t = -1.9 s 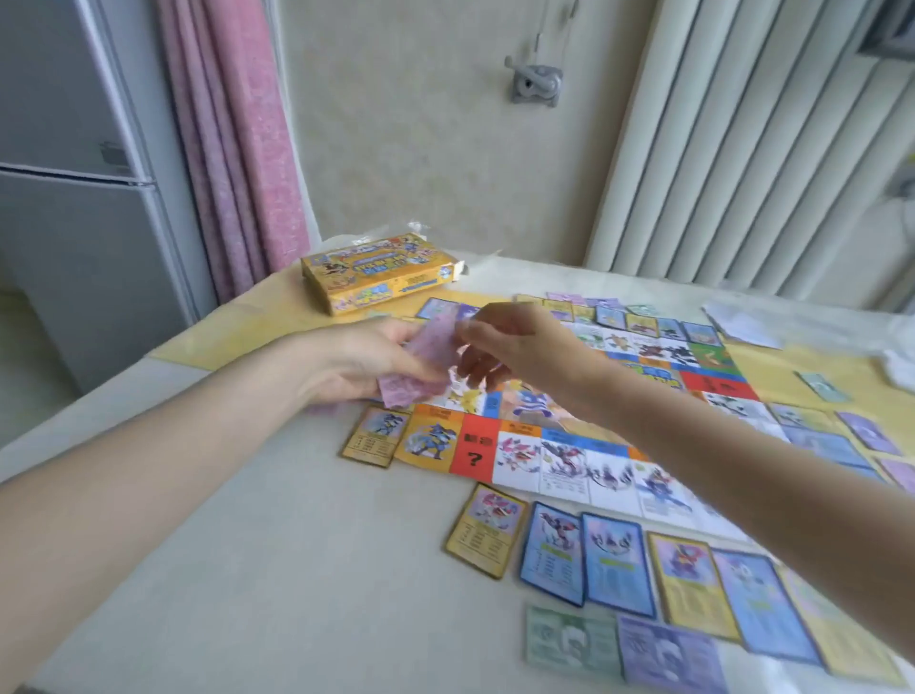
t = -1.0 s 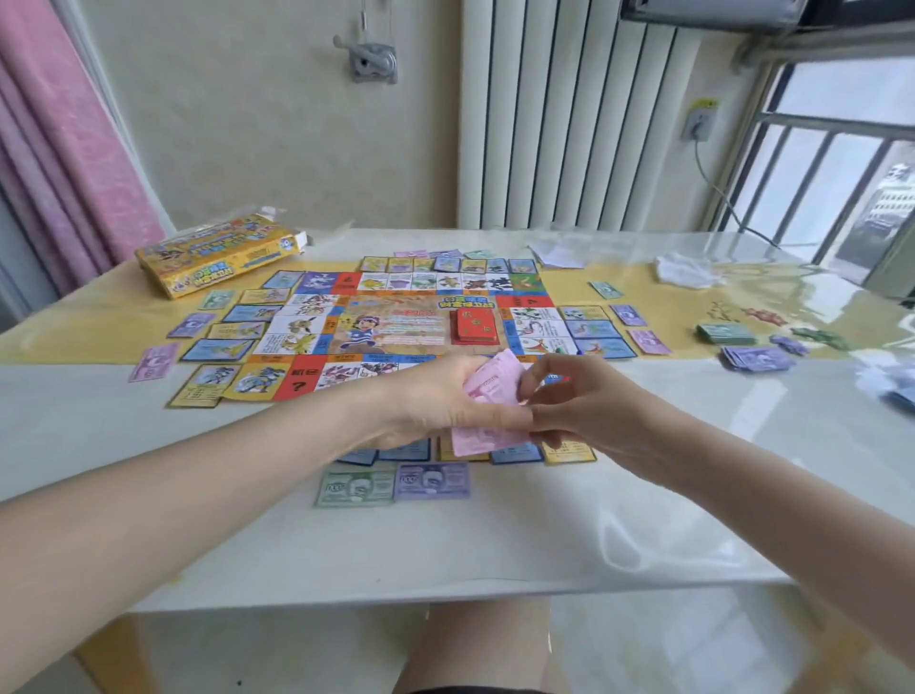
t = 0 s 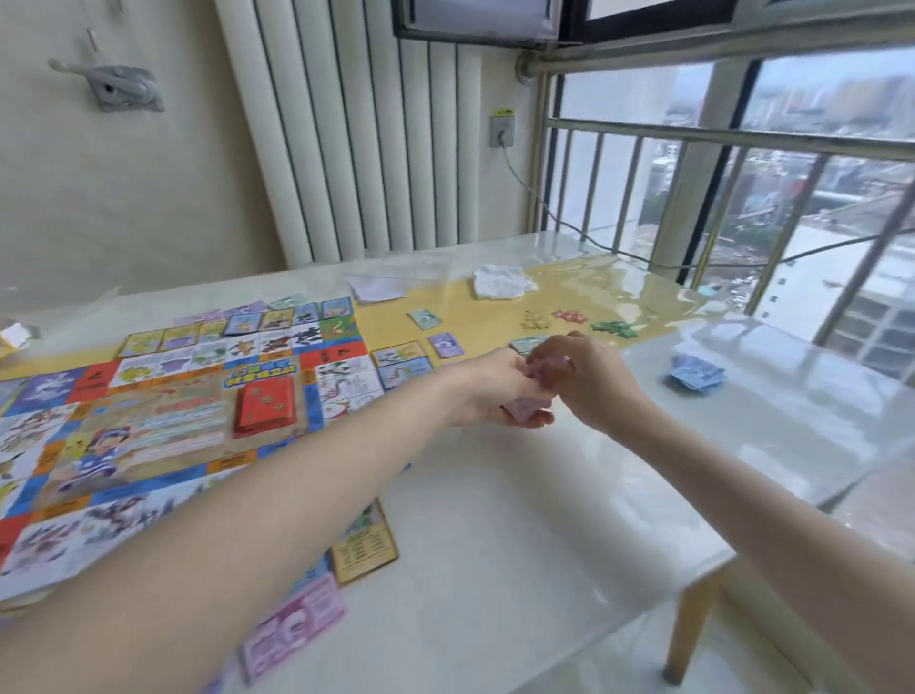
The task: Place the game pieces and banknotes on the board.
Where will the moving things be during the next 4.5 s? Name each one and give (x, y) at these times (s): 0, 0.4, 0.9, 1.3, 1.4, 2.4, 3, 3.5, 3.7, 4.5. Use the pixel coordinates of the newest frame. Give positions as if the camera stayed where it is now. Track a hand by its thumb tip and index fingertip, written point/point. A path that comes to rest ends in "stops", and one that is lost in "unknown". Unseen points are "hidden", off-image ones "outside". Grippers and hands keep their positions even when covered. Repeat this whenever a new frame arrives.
stack of pink banknotes: (529, 396) (596, 399) (616, 402) (597, 399) stops
stack of blue banknotes: (696, 372) (696, 372) (690, 388) (656, 355) (624, 333) (399, 341) (284, 304) outside outside outside
single blue banknote: hidden hidden hidden hidden hidden hidden hidden (143, 278) (153, 314) hidden
left hand: (562, 397)/(556, 395) (568, 381)/(584, 383) (594, 375)/(612, 384) (622, 339)/(630, 336) (625, 299)/(641, 317) (418, 345)/(420, 338) (301, 307)/(300, 298) (7, 275)/(7, 274) (8, 296)/(8, 296) outside
right hand: (555, 370)/(536, 362) (625, 359)/(604, 350) (696, 385)/(672, 358) (670, 351)/(638, 342) (634, 328)/(602, 310) (487, 403)/(492, 396) (303, 310)/(311, 305) (164, 281)/(166, 274) (168, 310)/(172, 304) outside

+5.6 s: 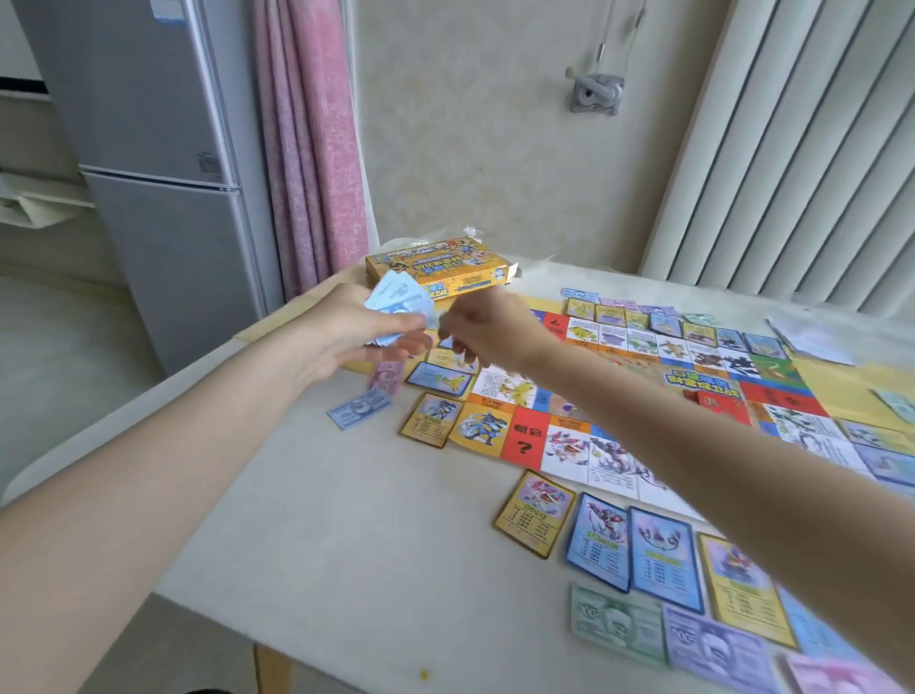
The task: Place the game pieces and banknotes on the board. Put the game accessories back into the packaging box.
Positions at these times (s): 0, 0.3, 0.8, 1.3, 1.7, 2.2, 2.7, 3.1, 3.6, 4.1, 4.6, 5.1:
stack of blue banknotes: (399, 305) (604, 393) (811, 514) outside outside outside outside outside hidden hidden hidden hidden
single blue banknote: hidden hidden (817, 528) outside outside outside outside outside outside hidden hidden hidden
clear plastic tray: (879, 329) (879, 329) (879, 329) (879, 329) (879, 329) (879, 329) (879, 329) (879, 329) (879, 329) (864, 317) (810, 237) (692, 247)
left hand: (440, 325)/(437, 316) (622, 423)/(619, 414) (833, 503)/(829, 531) outside outside outside outside outside (913, 401)/outside (721, 322)/(729, 328) (760, 244)/(744, 263) (663, 267)/(667, 263)
right hand: (447, 318)/(449, 339) (609, 406)/(652, 427) (857, 563)/(859, 541) outside outside outside outside outside outside (865, 349)/(862, 328) (861, 269)/(843, 262) (774, 342)/(806, 350)

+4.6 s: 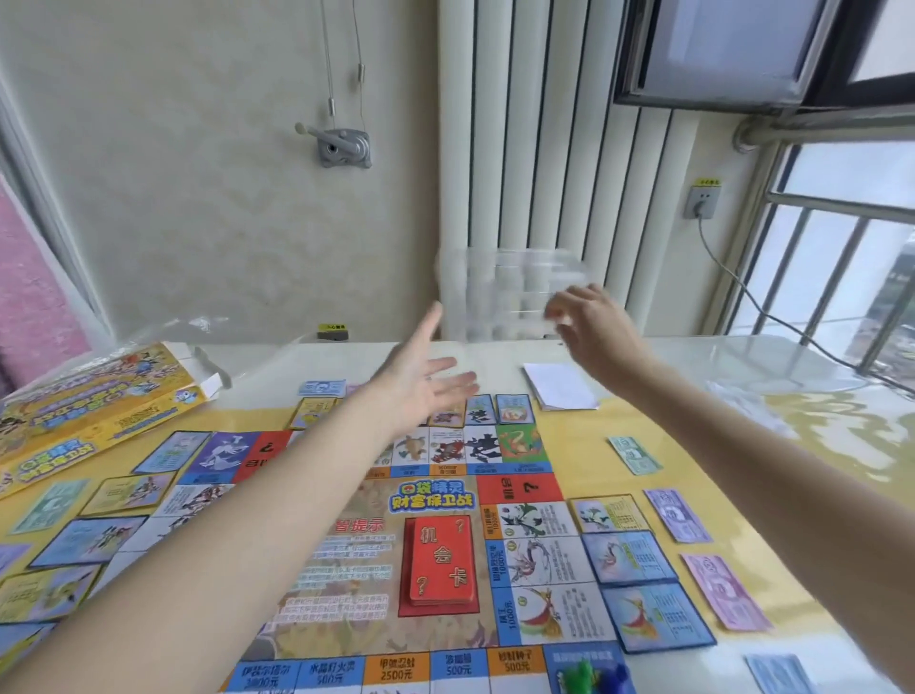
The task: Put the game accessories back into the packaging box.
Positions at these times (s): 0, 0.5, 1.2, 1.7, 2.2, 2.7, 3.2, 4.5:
clear plastic tray: (512, 293) (401, 325) (415, 333) (420, 344) (445, 384) (322, 354) (320, 300) (464, 171)
folded white paper: (560, 385) (560, 385) (560, 385) (546, 376) (448, 335) (336, 341) (352, 292) (492, 138)
yellow game box: (97, 411) (97, 411) (97, 411) (97, 411) (97, 411) (97, 411) (81, 406) (150, 342)
left hand: (450, 320)/(449, 337) (370, 356)/(379, 348) (379, 365)/(385, 357) (383, 373)/(391, 369) (380, 346)/(388, 372) (267, 373)/(274, 363) (194, 351)/(198, 361) (228, 258)/(248, 219)
right hand: (558, 323)/(544, 317) (525, 398)/(552, 401) (503, 413)/(509, 396) (551, 394)/(579, 367) (464, 321)/(446, 307) (369, 296)/(387, 311) (322, 306)/(338, 315) (462, 154)/(472, 165)

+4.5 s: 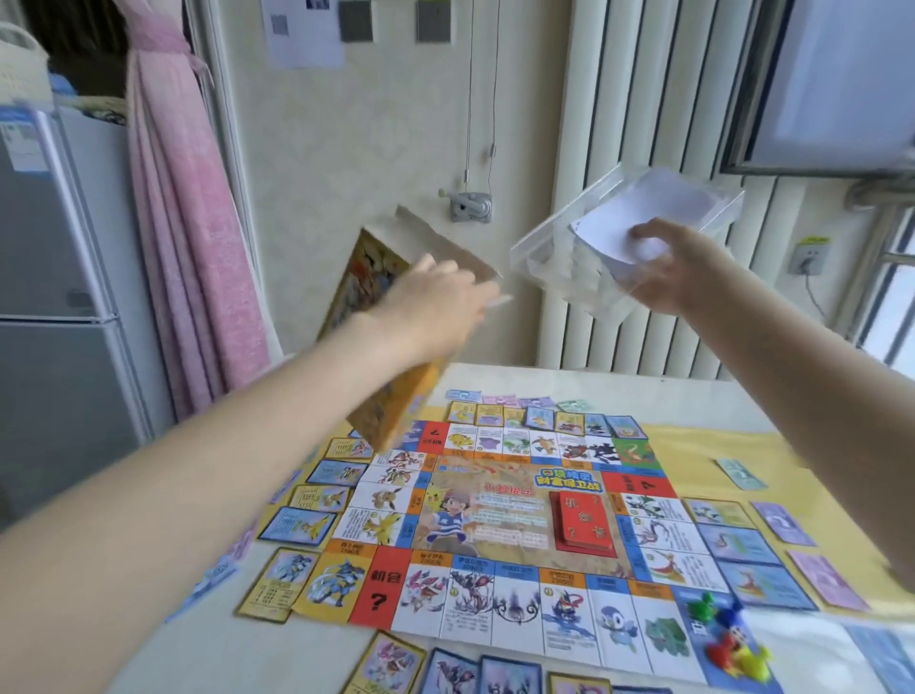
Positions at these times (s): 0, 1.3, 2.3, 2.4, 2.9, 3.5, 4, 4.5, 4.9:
clear plastic tray: (622, 243) (491, 248) (479, 253) (464, 262) (468, 283) (464, 280) hidden hidden hidden
folded white paper: (643, 222) (514, 249) (490, 252) (479, 262) (480, 283) (465, 303) (445, 341) hidden hidden
yellow game box: (400, 343) (446, 437) (446, 438) (447, 439) (446, 445) (447, 447) (448, 441) (455, 438) (457, 441)
left hand: (485, 293)/(491, 271) (404, 326)/(391, 304) (379, 321)/(404, 323) (381, 320)/(405, 322) (442, 319)/(410, 311) (422, 332)/(397, 307) (390, 338)/(404, 345) (390, 341)/(403, 333) (386, 336)/(401, 343)
right hand: (625, 234)/(631, 240) (503, 268)/(530, 232) (482, 268)/(502, 217) (476, 276)/(492, 222) (472, 295)/(514, 244) (462, 298)/(563, 197) (453, 346)/(444, 275) (497, 323)/(483, 306) (513, 339)/(498, 316)

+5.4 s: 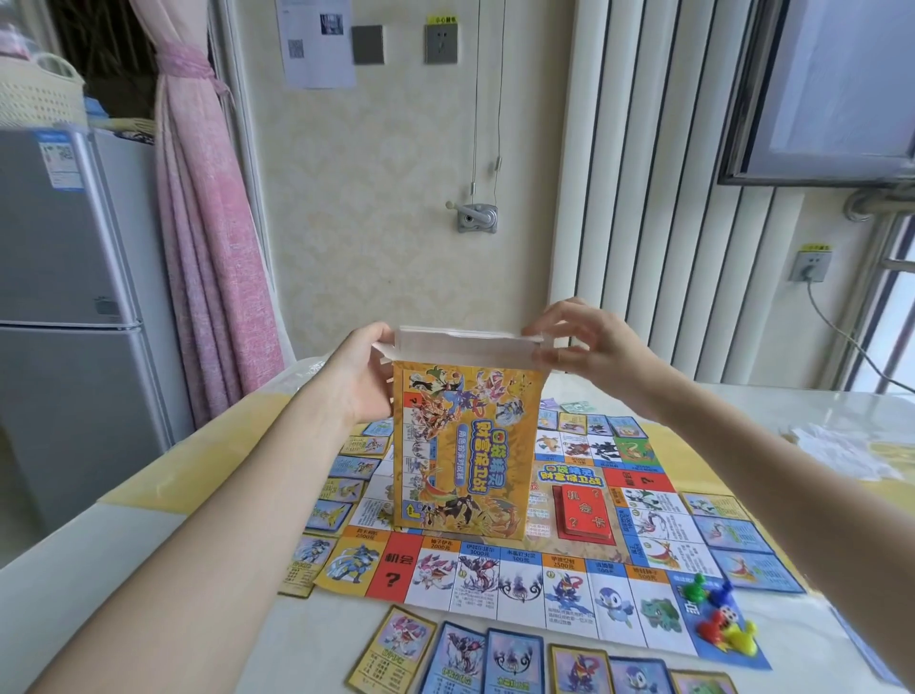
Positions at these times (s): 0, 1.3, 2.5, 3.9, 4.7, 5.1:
yellow game box: (466, 444) (467, 441) (476, 442) (478, 442) (477, 443) (592, 318)
left hand: (408, 342)/(410, 347) (450, 331)/(442, 325) (430, 342)/(421, 300) (449, 394)/(455, 364) (472, 362)/(475, 346) (562, 343)/(569, 325)
right hand: (526, 357)/(526, 341) (535, 323)/(511, 323) (464, 311)/(495, 321) (514, 350)/(495, 342) (517, 382)/(492, 349) (686, 316)/(695, 314)

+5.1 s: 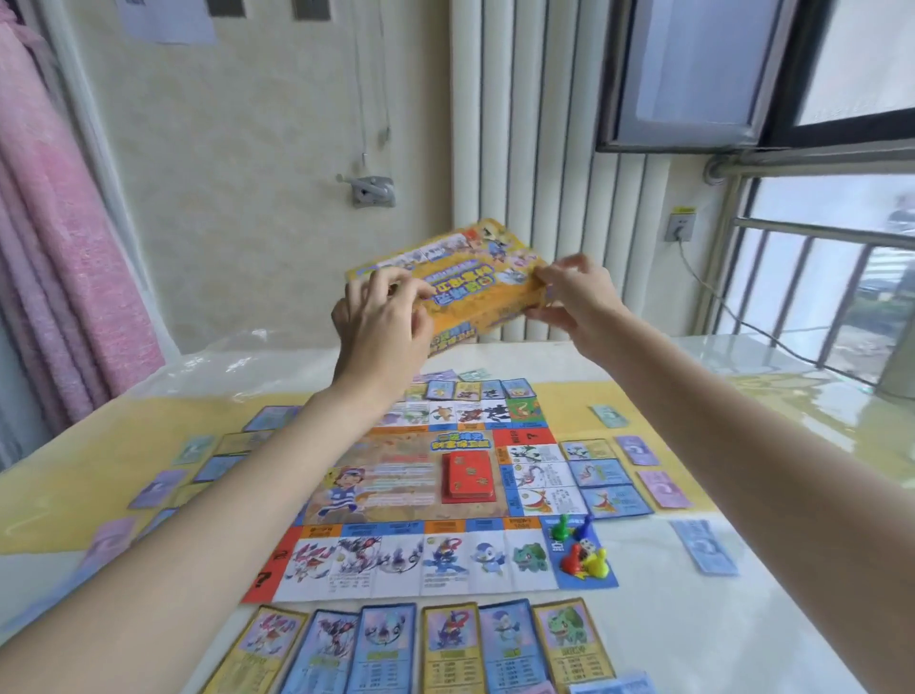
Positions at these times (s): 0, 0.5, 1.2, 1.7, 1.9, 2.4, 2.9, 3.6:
yellow game box: (455, 283) (716, 326) (757, 362) hidden hidden hidden hidden hidden
crumpled white tissue: (694, 386) (694, 386) (657, 376) (356, 285) (321, 306) (319, 331) outside outside
clear plastic wrapper: (236, 351) (236, 351) (236, 351) (236, 351) (236, 351) (204, 336) outside outside
left hand: (424, 311)/(432, 292) (627, 345)/(630, 343) (578, 368)/(586, 368) (261, 365)/(288, 355) (220, 392)/(247, 391) (222, 350)/(210, 351) outside outside
right hand: (542, 275)/(550, 272) (755, 331)/(761, 345) (634, 385)/(643, 392) (378, 335)/(373, 295) (345, 337)/(345, 300) (333, 348)/(345, 310) outside outside

